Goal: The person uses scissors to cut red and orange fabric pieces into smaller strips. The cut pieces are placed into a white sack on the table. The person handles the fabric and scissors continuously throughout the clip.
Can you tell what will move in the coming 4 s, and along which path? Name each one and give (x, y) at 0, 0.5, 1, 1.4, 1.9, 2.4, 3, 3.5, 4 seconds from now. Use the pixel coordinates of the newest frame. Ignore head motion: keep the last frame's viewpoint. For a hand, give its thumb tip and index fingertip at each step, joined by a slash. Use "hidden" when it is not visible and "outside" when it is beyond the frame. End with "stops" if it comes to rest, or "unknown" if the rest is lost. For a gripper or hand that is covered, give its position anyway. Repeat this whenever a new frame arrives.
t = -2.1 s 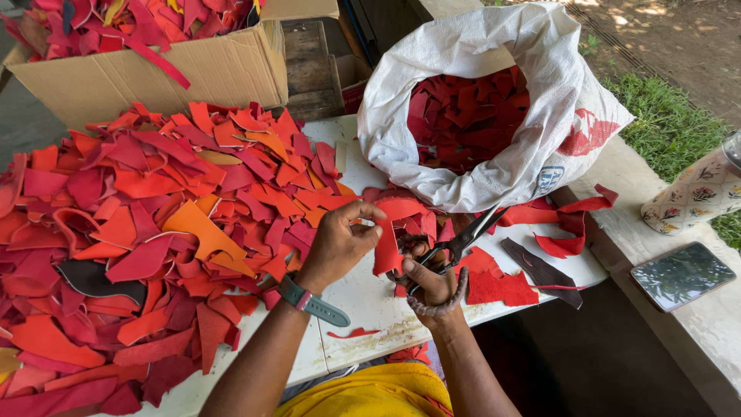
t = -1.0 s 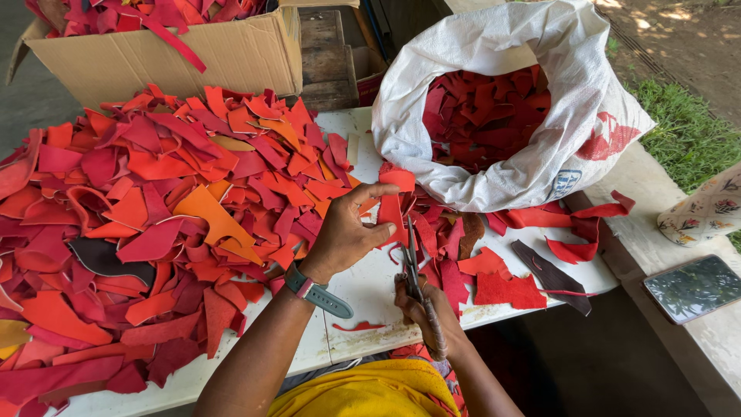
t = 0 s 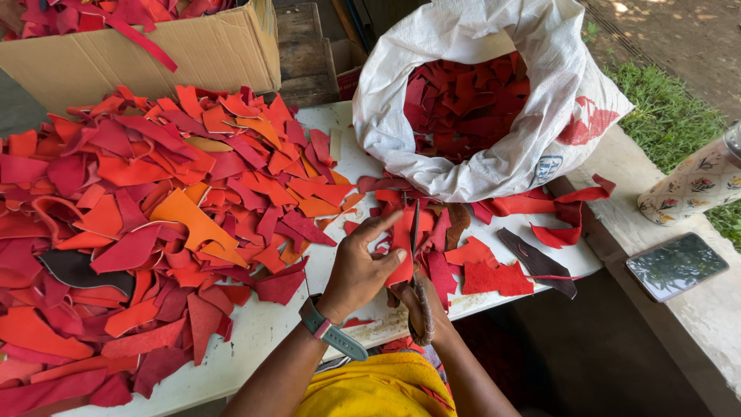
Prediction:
black scissors with wrapped handle: (416, 269) (409, 267) (470, 249) (468, 248) (469, 249) (472, 248) (481, 248) (460, 250) (438, 237)
small orange fabric scraps: hidden (350, 200) (350, 200) (350, 200) (353, 200) (374, 274) (396, 358) stops
long orange-red fabric piece: hidden hidden hidden hidden hidden hidden (420, 222) (392, 218) (377, 242)
left hand: (401, 249)/(400, 208) (396, 251)/(396, 213) (160, 139)/(129, 106) (352, 238)/(364, 228) (369, 230)/(366, 218) (360, 270)/(374, 256) (419, 221)/(417, 217) (386, 228)/(391, 204) (375, 225)/(368, 210)
right hand: (390, 280)/(391, 288) (391, 279)/(391, 295) (451, 259)/(451, 280) (452, 261)/(448, 278) (453, 258)/(447, 276) (454, 259)/(451, 277) (460, 256)/(457, 272) (438, 259)/(438, 279) (394, 259)/(390, 257)

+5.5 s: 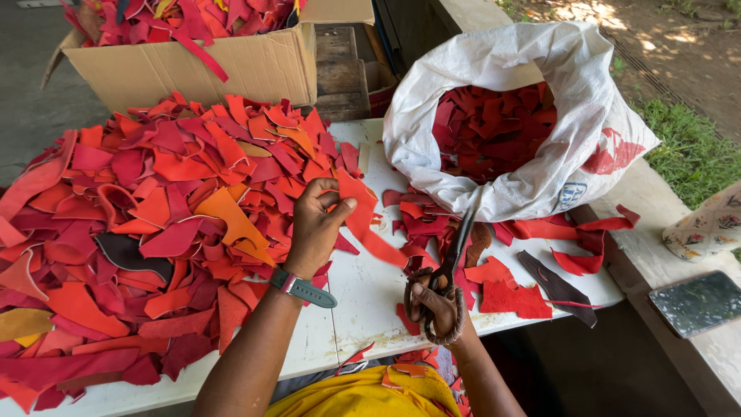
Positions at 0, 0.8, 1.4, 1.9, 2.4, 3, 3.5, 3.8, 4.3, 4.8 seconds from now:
black scissors with wrapped handle: (446, 270) (400, 290) (420, 282) (435, 272) (413, 283) (417, 274) (425, 284) (441, 279) (484, 258) (505, 260)
long orange-red fabric piece: (362, 215) (373, 210) (388, 231) (390, 219) (398, 209) (404, 222) (411, 256) (362, 203) hidden hidden
left hand: (353, 201)/(344, 188) (359, 213)/(346, 202) (364, 231)/(371, 208) (381, 233)/(391, 219) (402, 227)/(399, 190) (408, 246)/(407, 209) (416, 267)/(416, 233) (367, 224)/(365, 193) (418, 314)/(423, 295) (465, 317)/(481, 307)
right hand: (418, 283)/(418, 297) (388, 305)/(385, 309) (406, 294)/(413, 314) (418, 284)/(418, 298) (397, 294)/(395, 295) (401, 283)/(401, 297) (408, 291)/(406, 308) (422, 283)/(426, 308) (465, 265)/(463, 283) (486, 264)/(479, 278)

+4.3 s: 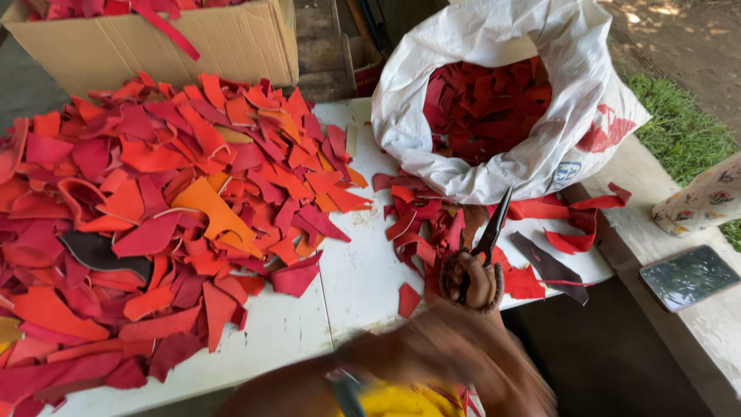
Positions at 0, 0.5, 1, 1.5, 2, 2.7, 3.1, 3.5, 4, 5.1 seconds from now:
black scissors with wrapped handle: (485, 246) (506, 248) (505, 250) (461, 251) (480, 244) (429, 276) (411, 272) (412, 271) (419, 263) (431, 277)
curved red fabric piece: hidden hidden (425, 230) (417, 250) (420, 274) (392, 189) (393, 201) (393, 198) (399, 208) (390, 231)
left hand: (419, 306)/(424, 286) (467, 307)/(483, 297) (421, 234)/(417, 230) (415, 261)/(410, 255) (412, 274)/(415, 262) (393, 222)/(395, 193) (399, 218)/(397, 184) (398, 219)/(398, 182) (407, 233)/(405, 194) (388, 242)/(399, 229)
right hand: (466, 254)/(463, 271) (487, 252)/(480, 266) (484, 252)/(477, 266) (423, 273)/(418, 276) (462, 252)/(446, 254) (415, 297)/(409, 286) (395, 286)/(394, 285) (395, 285)/(400, 291) (402, 279)/(401, 284) (423, 297)/(424, 300)

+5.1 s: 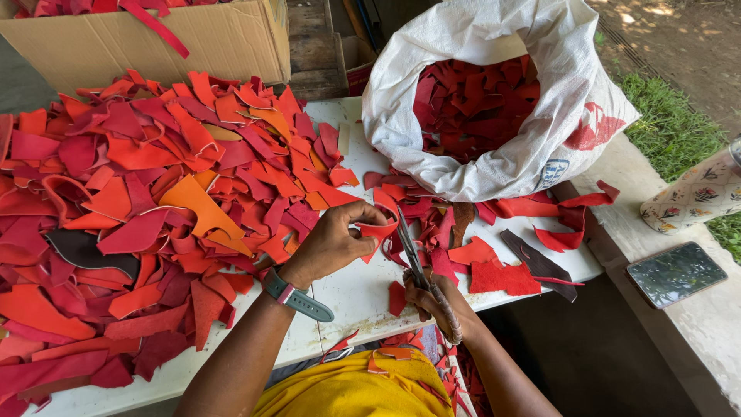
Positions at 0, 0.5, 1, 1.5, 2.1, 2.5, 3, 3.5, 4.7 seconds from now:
black scissors with wrapped handle: (419, 273) (421, 277) (487, 280) (477, 274) (469, 277) (472, 279) (471, 277) (466, 304) (415, 269)
curved red fabric piece: (377, 228) (380, 252) (306, 179) hidden hidden hidden hidden hidden hidden
small red fabric piece: hidden hidden (374, 249) (390, 265) (393, 270) (402, 271) (400, 263) (426, 253) (405, 218)
left hand: (375, 240)/(386, 227) (381, 247)/(376, 243) (305, 184)/(308, 182) (365, 263)/(377, 257) (375, 269)/(389, 260) (382, 265)/(388, 266) (396, 263)/(401, 260) (422, 249)/(414, 233) (408, 234)/(407, 197)
right hand: (411, 294)/(413, 297) (415, 299)/(419, 304) (480, 304)/(481, 323) (466, 293)/(465, 307) (453, 295)/(458, 313) (454, 293)/(455, 312) (456, 296)/(460, 316) (452, 323)/(454, 320) (397, 286)/(401, 294)

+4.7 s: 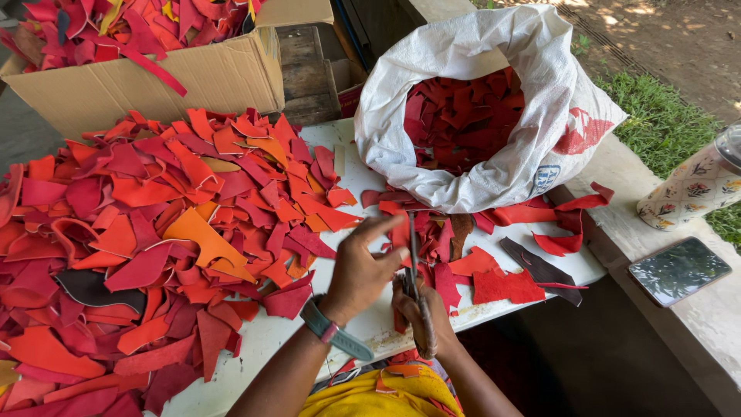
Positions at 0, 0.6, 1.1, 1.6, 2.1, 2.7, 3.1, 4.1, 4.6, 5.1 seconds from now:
black scissors with wrapped handle: (415, 280) (410, 280) (495, 253) (494, 259) (482, 268) (443, 294) (465, 249) (426, 273) (409, 279) (406, 279)
crimson fabric strip: hidden hidden hidden (405, 226) (397, 215) (379, 221) (408, 235) (381, 191) (382, 197) (377, 198)
small orange-red fabric scrap: hidden hidden hidden hidden (343, 195) (348, 235) (365, 256) hidden hidden hidden
left hand: (402, 246)/(399, 210) (398, 255)/(394, 230) (317, 264)/(318, 246) (396, 255)/(413, 248) (389, 211)/(379, 185) (384, 225)/(382, 198) (408, 242)/(398, 225) (393, 218)/(386, 180) (386, 216)/(386, 185) (383, 219)/(382, 186)
right hand: (398, 298)/(403, 306) (394, 288)/(400, 307) (475, 265)/(472, 282) (476, 271)/(472, 288) (457, 277)/(459, 297) (448, 313)/(438, 332) (426, 267)/(424, 273) (411, 294)/(408, 286) (399, 298)/(399, 302) (392, 293)/(396, 305)

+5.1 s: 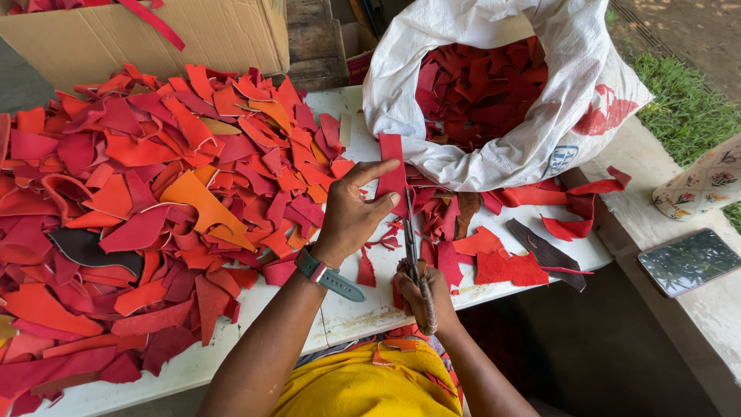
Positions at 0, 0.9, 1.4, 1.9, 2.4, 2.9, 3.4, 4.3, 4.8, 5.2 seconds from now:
black scissors with wrapped handle: (413, 262) (422, 262) (435, 259) (519, 257) (527, 256) (451, 268) (407, 271) (409, 269) (417, 258) (455, 252)
crimson fabric strip: (391, 176) (407, 222) (411, 234) hidden hidden hidden hidden hidden hidden hidden
tapered crimson fabric piece: (449, 263) (449, 263) (449, 263) (449, 263) (449, 288) (378, 207) (379, 204) (386, 219) (400, 241) (314, 164)
left hand: (396, 198)/(397, 164) (410, 231)/(409, 194) (411, 245)/(412, 213) (233, 136)/(220, 115) (472, 266)/(455, 259) (384, 219)/(382, 188) (388, 221)/(383, 173) (392, 231)/(389, 179) (404, 255)/(402, 200) (320, 173)/(308, 136)
right hand: (398, 275)/(401, 287) (402, 275)/(401, 287) (412, 271)/(412, 283) (499, 267)/(495, 285) (507, 263)/(500, 276) (432, 283)/(433, 298) (392, 288)/(389, 280) (392, 280)/(394, 291) (395, 273)/(397, 289) (439, 268)/(440, 284)

